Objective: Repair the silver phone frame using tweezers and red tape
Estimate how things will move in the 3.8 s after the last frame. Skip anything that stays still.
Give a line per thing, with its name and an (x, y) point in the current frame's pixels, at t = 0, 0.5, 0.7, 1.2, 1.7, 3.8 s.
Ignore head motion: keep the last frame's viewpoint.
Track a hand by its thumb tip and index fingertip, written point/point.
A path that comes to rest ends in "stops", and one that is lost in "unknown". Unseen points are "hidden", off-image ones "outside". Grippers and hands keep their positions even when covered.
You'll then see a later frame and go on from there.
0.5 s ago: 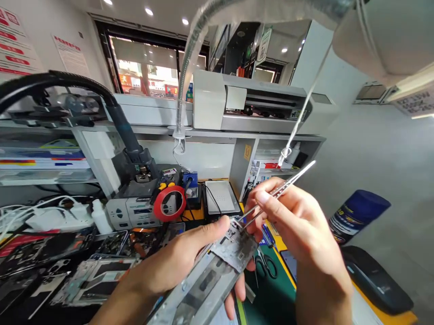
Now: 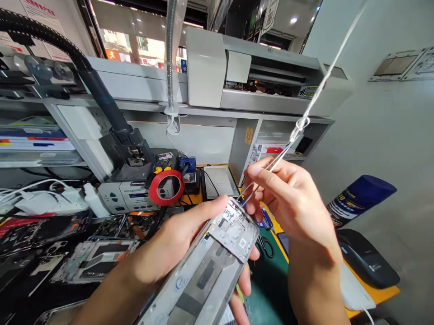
silver phone frame: (207, 266) (213, 265) (207, 263) (192, 259) (223, 229) (200, 193)
metal tweezers: (270, 167) (244, 174) (244, 172) (265, 164) (317, 171) (269, 183)
left hand: (220, 195)/(259, 265) (221, 184)/(262, 244) (221, 184)/(262, 238) (222, 185)/(252, 241) (232, 284)/(253, 196) (205, 232)/(158, 163)
right hand: (249, 169)/(252, 178) (233, 162)/(239, 185) (232, 162)/(238, 185) (245, 157)/(247, 176) (284, 191)/(271, 217) (236, 193)/(240, 225)

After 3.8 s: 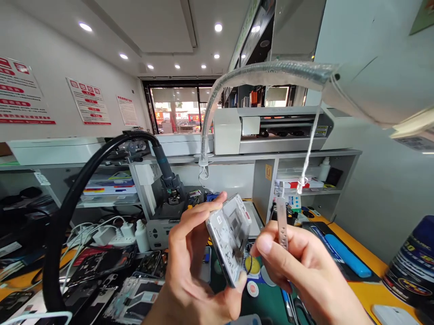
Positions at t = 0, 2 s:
silver phone frame: (231, 237) (208, 248)
metal tweezers: (282, 230) (279, 210)
left hand: (236, 272)/(207, 218) (199, 285)/(195, 199)
right hand: (256, 238)/(265, 268) (268, 228)/(270, 241)

